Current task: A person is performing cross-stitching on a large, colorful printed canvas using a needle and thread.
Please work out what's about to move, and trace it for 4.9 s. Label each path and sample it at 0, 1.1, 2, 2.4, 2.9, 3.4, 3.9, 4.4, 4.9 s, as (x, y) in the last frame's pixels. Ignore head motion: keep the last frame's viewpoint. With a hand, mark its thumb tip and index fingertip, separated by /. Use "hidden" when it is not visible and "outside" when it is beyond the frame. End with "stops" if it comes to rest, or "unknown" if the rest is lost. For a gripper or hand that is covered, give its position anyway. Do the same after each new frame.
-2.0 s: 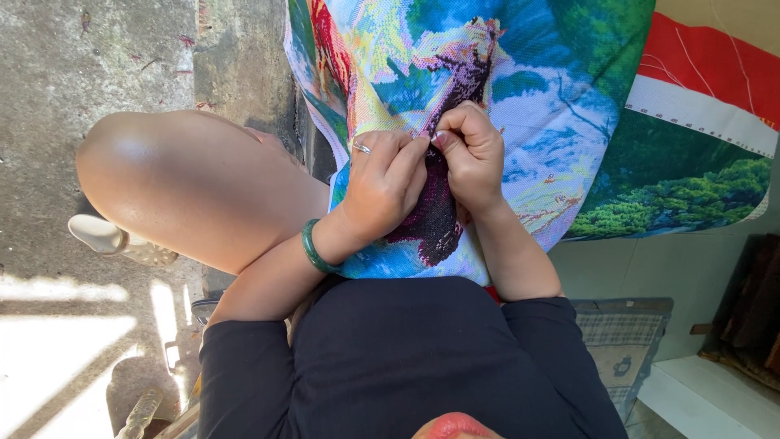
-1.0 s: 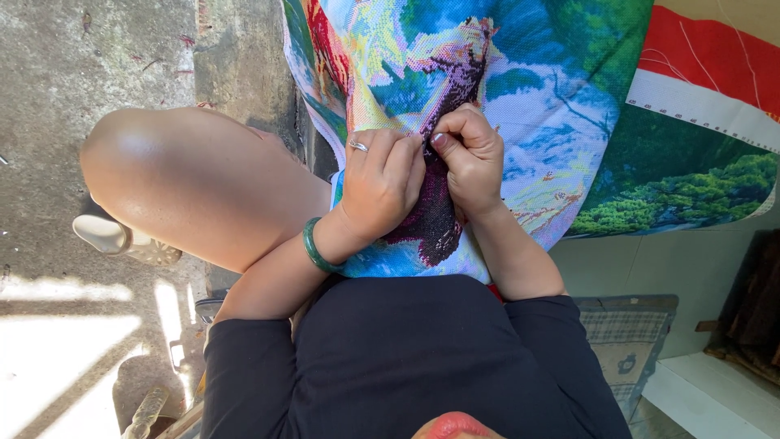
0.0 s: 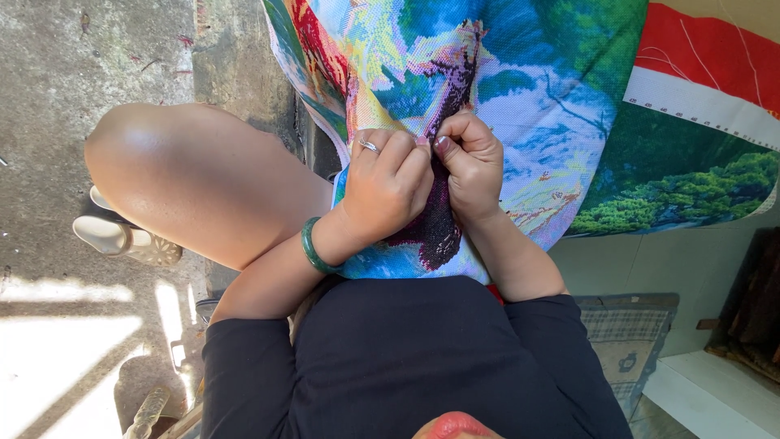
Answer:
needle with dark thread: (433, 143) (424, 140) (493, 179) (499, 125) (420, 125) (420, 127) (419, 126) (419, 125) (500, 134)
left hand: (424, 149)/(423, 155) (414, 144)/(419, 139) (412, 121)/(412, 103) (405, 116)/(407, 112) (406, 124)/(411, 121) (406, 126)/(410, 127) (407, 128)/(412, 123) (410, 127)/(417, 122) (410, 130)/(410, 104)
right hand: (436, 129)/(438, 143) (431, 130)/(447, 119) (514, 164)/(495, 178) (520, 117)/(509, 116) (430, 130)/(424, 123) (430, 132)/(423, 124) (430, 129)/(424, 122) (425, 125)/(425, 125) (531, 129)/(511, 130)

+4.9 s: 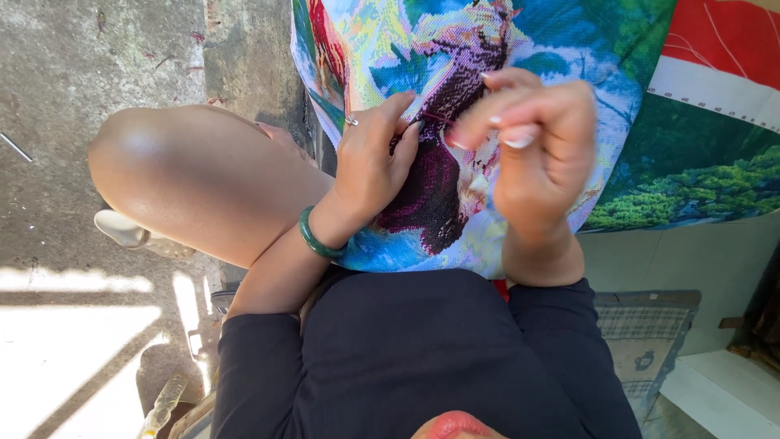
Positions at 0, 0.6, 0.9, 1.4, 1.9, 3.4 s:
needle with dark thread: (495, 128) (431, 118) (418, 122) (418, 123) (416, 121) (444, 102)
left hand: (411, 124)/(410, 98) (403, 125)/(403, 111) (404, 123)/(410, 117) (406, 125)/(411, 122) (409, 127)/(411, 131) (409, 139)/(398, 140)
right hand: (526, 123)/(507, 124) (440, 122)/(436, 114) (429, 129)/(425, 122) (429, 126)/(423, 120) (425, 121)/(420, 117) (451, 109)/(441, 90)

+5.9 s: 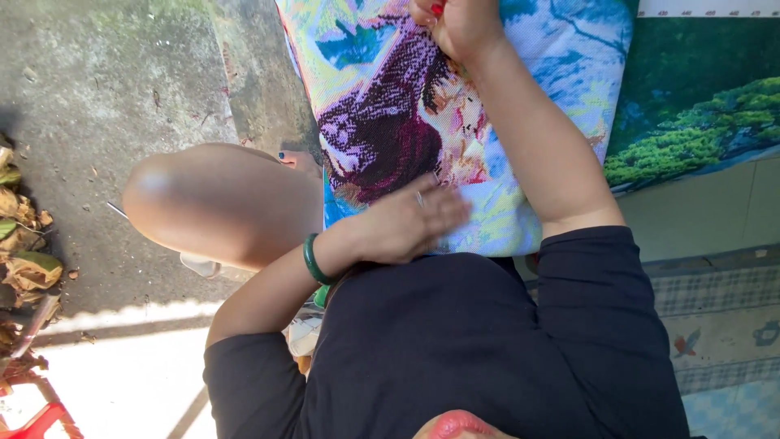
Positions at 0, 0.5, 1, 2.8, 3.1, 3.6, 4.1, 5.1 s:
colorful printed cross-stitch canvas: (506, 83) (501, 91) (495, 88) (507, 85) (498, 84) (485, 83) (479, 67) (478, 76)
needle with dark thread: hidden hidden hidden hidden hidden (336, 86) (379, 10) (381, 92)
left hand: (443, 233)/(465, 211) (440, 252)/(468, 240) (550, 423)/outside (346, 120)/(343, 97) (372, 110)/(330, 55) (376, 106)/(342, 62) (364, 86)/(362, 77) (364, 90)/(368, 92)

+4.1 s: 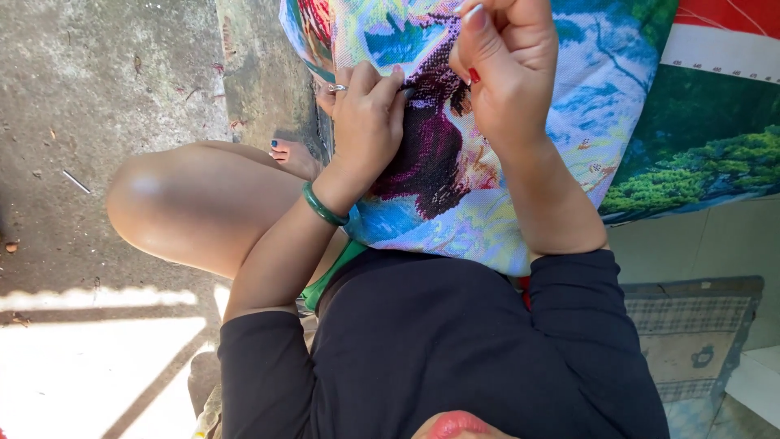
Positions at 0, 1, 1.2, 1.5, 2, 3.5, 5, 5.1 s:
needle with dark thread: (462, 15) (418, 95) stops
left hand: (398, 87)/(398, 77) (403, 91)/(405, 94) (403, 91)/(404, 94) (404, 91)/(406, 94) (397, 98)/(401, 100) (399, 96)/(402, 96) (394, 102)/(405, 103) (394, 102)/(405, 104)
right hand: (475, 12)/(464, 14) (426, 98)/(421, 90) (425, 99)/(421, 91) (423, 96)/(419, 92) (424, 95)/(420, 91) (430, 96)/(427, 92) (432, 87)/(421, 91) (429, 89)/(420, 91)

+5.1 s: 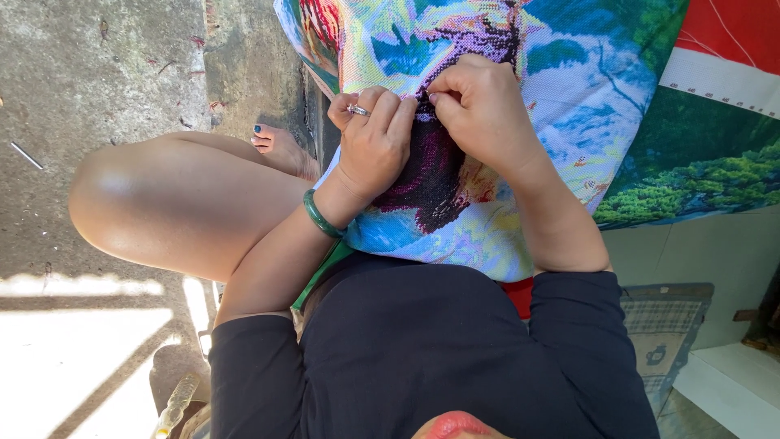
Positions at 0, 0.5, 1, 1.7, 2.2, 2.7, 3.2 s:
needle with dark thread: (425, 95) (426, 97) (424, 97) (429, 99) (431, 103) (421, 94) (477, 73)
left hand: (399, 102)/(410, 104) (408, 99)/(406, 108) (404, 100)/(408, 106) (405, 99)/(409, 104) (398, 108)/(412, 103) (404, 100)/(399, 120) (430, 106)/(397, 100)
right hand: (436, 91)/(426, 92) (438, 94)/(428, 95) (432, 93)/(426, 97) (439, 93)/(433, 98) (438, 99)/(437, 101) (426, 84)/(420, 68) (490, 58)/(475, 78)

